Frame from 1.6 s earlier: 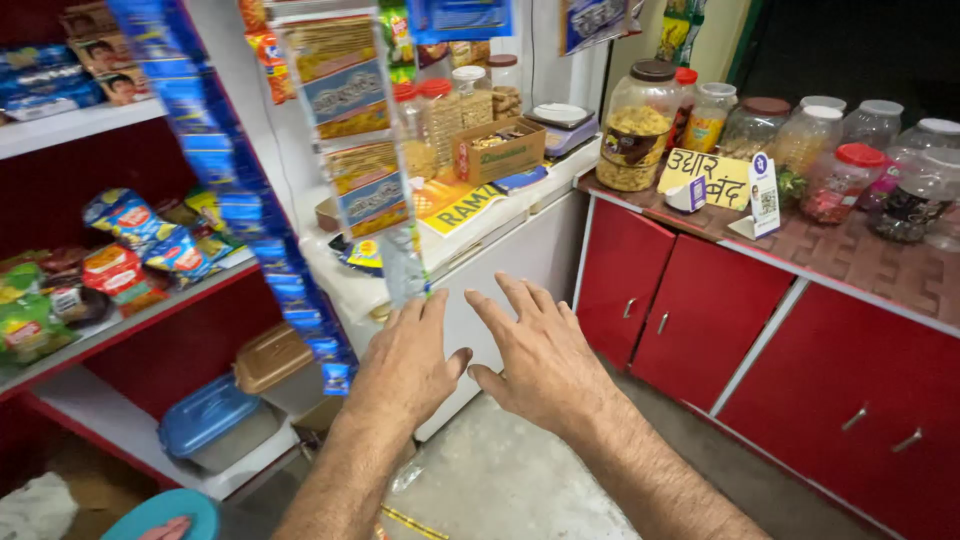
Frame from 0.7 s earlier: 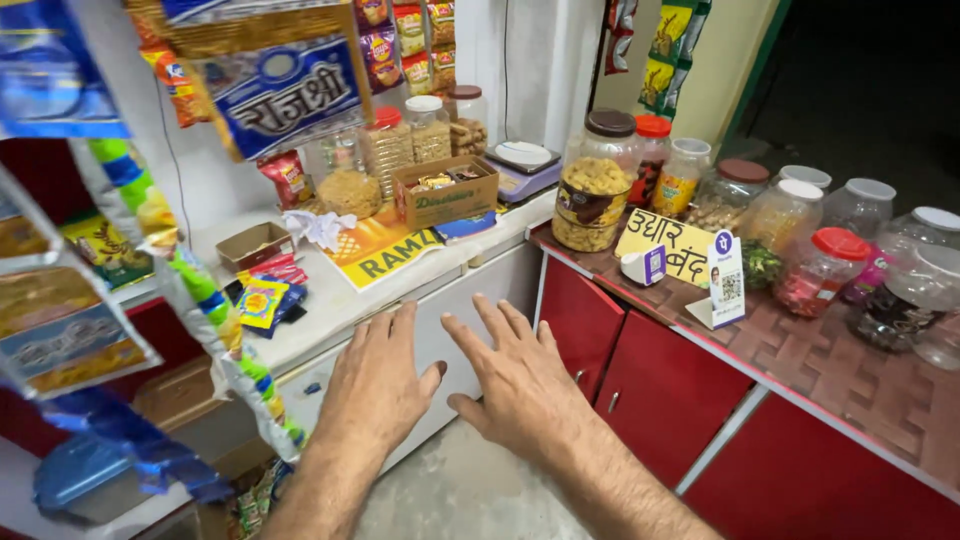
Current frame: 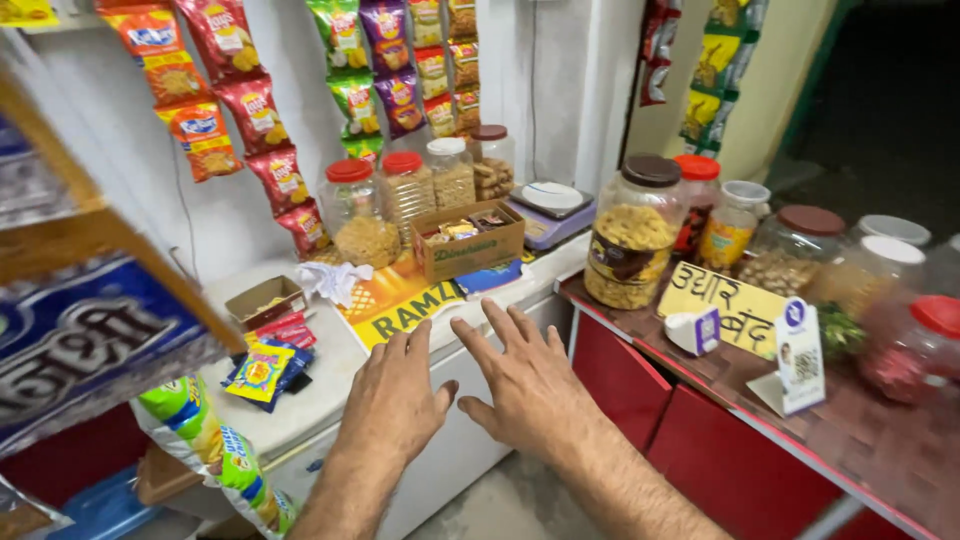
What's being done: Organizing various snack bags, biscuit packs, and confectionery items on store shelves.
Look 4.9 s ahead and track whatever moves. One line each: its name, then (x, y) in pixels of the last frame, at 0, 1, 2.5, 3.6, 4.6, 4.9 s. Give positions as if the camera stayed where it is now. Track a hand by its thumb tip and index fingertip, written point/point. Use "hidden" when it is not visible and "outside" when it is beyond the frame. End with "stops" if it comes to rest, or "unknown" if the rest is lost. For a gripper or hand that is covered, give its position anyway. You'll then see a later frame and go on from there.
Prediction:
left hand: (453, 390)/(422, 319) (481, 359)/(438, 303) (431, 431)/(357, 389) outside outside unknown
right hand: (466, 408)/(456, 317) (511, 362)/(476, 292) (464, 423)/(398, 374) outside outside outside

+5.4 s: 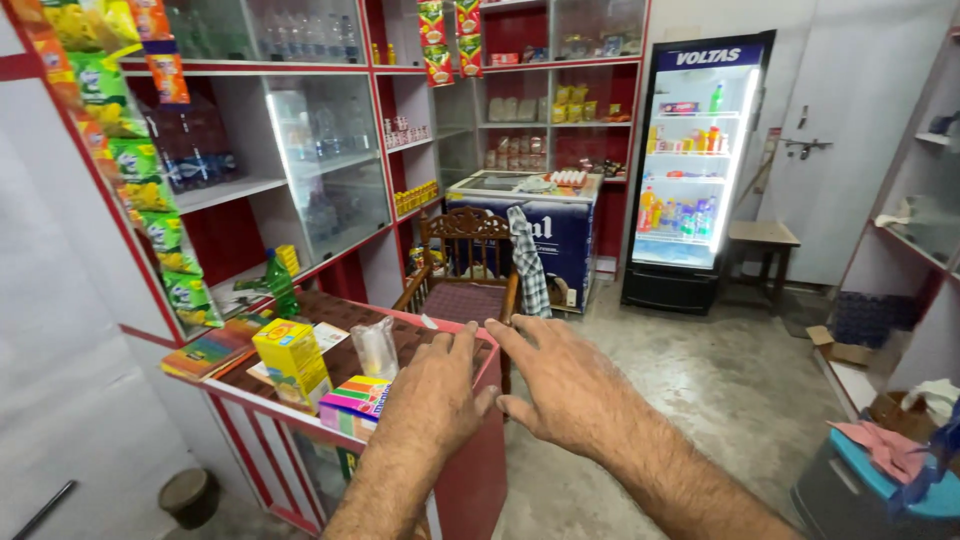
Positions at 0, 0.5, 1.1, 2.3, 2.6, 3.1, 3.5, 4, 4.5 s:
left hand: (490, 400)/(469, 321) (520, 389)/(489, 336) (553, 404)/(509, 336) (560, 397)/(521, 324) (562, 397)/(526, 328) (567, 393)/(529, 319) (563, 391)/(528, 317) (571, 384)/(535, 329) (549, 385)/(520, 335)
right hand: (503, 406)/(492, 318) (541, 409)/(515, 321) (573, 407)/(549, 314) (587, 393)/(554, 305) (590, 390)/(560, 302) (590, 389)/(561, 300) (596, 378)/(572, 291) (589, 379)/(564, 300) (571, 384)/(550, 305)

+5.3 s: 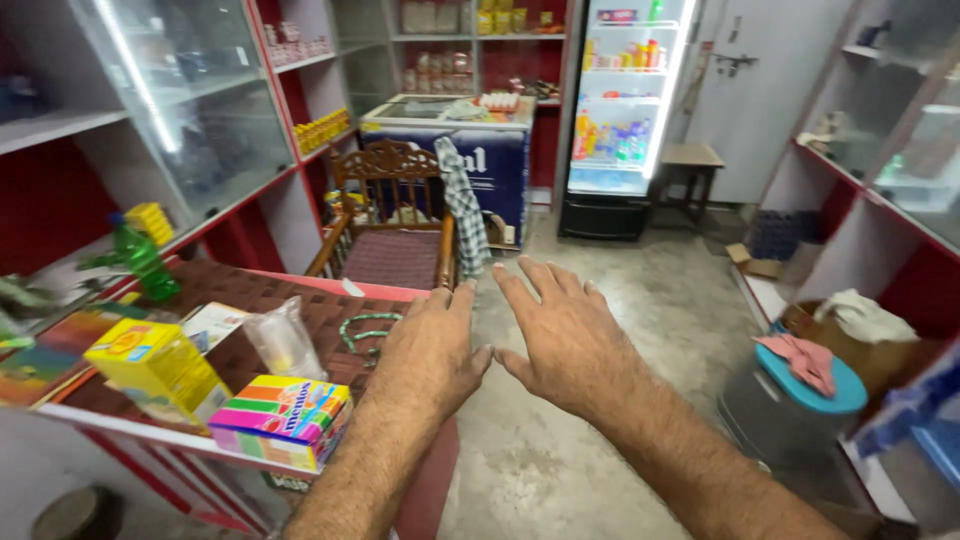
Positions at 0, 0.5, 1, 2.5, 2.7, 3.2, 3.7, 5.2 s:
left hand: (487, 356)/(464, 288) (609, 382)/(613, 302) (865, 466)/(869, 392) outside outside outside outside outside
right hand: (506, 363)/(501, 268) (630, 391)/(647, 292) (898, 493)/(935, 373) outside outside outside outside outside

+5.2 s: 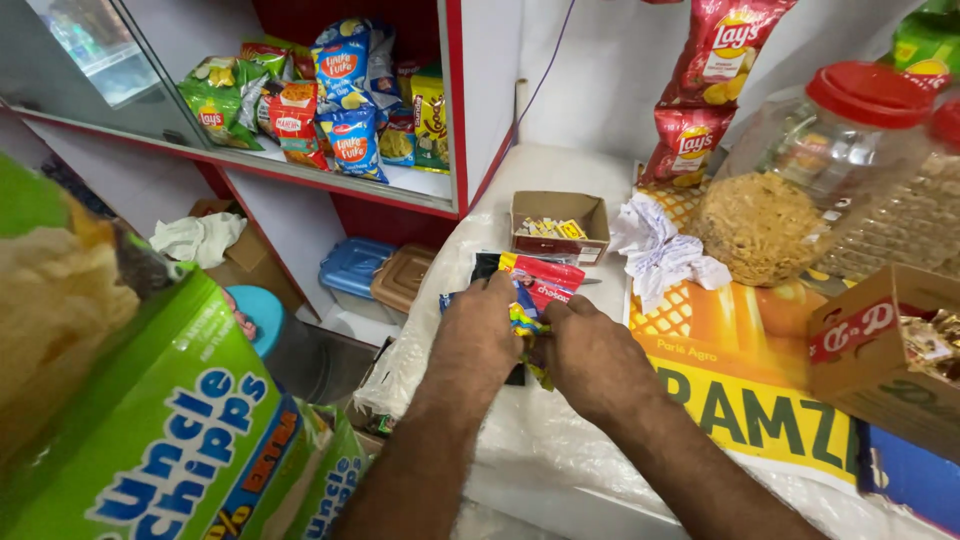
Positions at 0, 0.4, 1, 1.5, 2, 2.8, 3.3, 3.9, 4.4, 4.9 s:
yellow Chupa Chups candy packet: (523, 320) (515, 334) (521, 343) (538, 287) (552, 286) (578, 406) outside outside outside (20, 323)
left hand: (513, 337)/(509, 297) (501, 323)/(504, 276) (520, 284)/(509, 285) (540, 247)/(509, 250) (572, 274)/(523, 250) (563, 401)/(540, 372) outside outside outside outside
right hand: (539, 346)/(552, 327) (532, 341)/(536, 327) (527, 363)/(522, 340) (566, 326)/(567, 290) (591, 270)/(585, 268) (617, 441)/(618, 441) outside outside outside outside

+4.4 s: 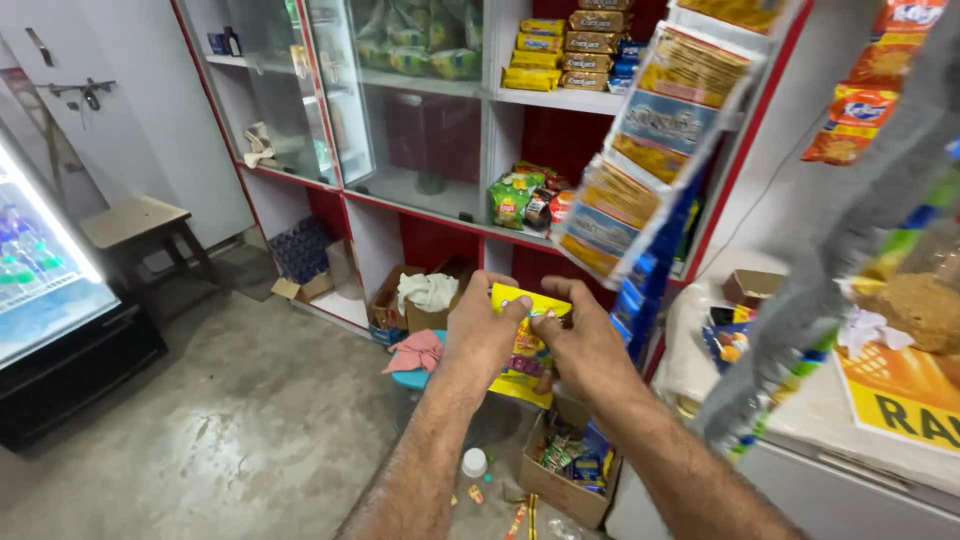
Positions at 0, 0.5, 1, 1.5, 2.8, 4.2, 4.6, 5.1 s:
yellow Chupa Chups candy packet: (525, 345) (492, 274) (509, 227) (521, 210) (617, 203) (645, 214) (649, 199) (659, 155)
left hand: (524, 301)/(507, 286) (484, 240)/(476, 237) (507, 201)/(502, 198) (517, 184)/(510, 178) (614, 199)/(607, 201) (636, 219)/(632, 203) (643, 201)/(638, 200) (652, 154)/(647, 154)
right hand: (535, 320)/(544, 287) (495, 247)/(507, 252) (505, 204)/(514, 210) (516, 206)/(528, 202) (595, 197)/(631, 183) (636, 219)/(662, 210) (636, 196)/(664, 182) (648, 148)/(683, 135)

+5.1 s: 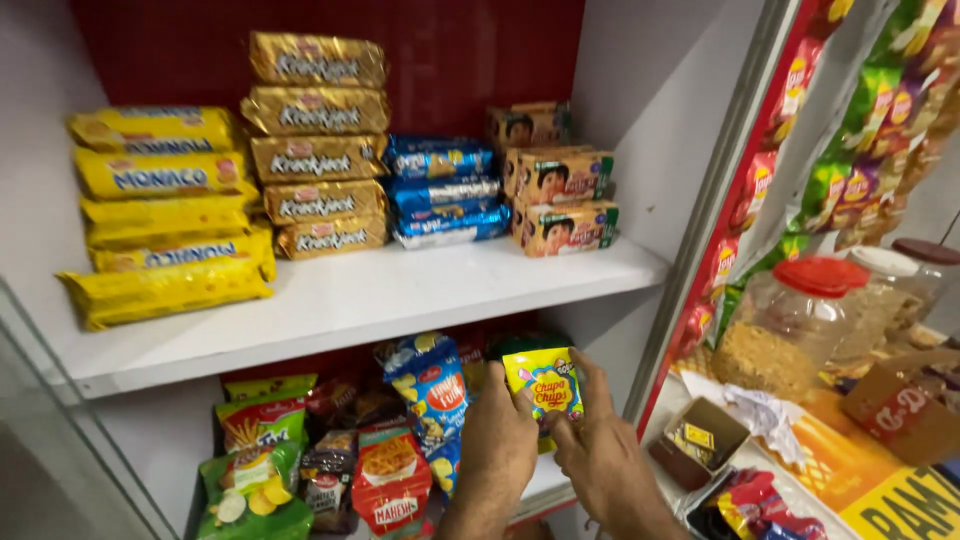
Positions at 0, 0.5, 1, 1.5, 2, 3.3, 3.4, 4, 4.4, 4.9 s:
yellow Chupa Chups candy packet: (546, 391) (549, 343) (547, 296) (538, 274) (506, 262) (487, 255) stops
left hand: (528, 389)/(505, 378) (548, 368)/(509, 337) (535, 324)/(492, 320) (519, 293)/(495, 289) (482, 288)/(469, 263) (584, 387)/(574, 346) (607, 411)/(596, 367) (741, 533)/(726, 483) outside/(793, 531) outside/(813, 528)
right hand: (549, 411)/(576, 354) (563, 369)/(592, 307) (565, 326)/(592, 273) (548, 314)/(585, 252) (514, 320)/(533, 248) (634, 441)/(641, 370) (663, 465)/(670, 390) outside/(855, 532) outside outside

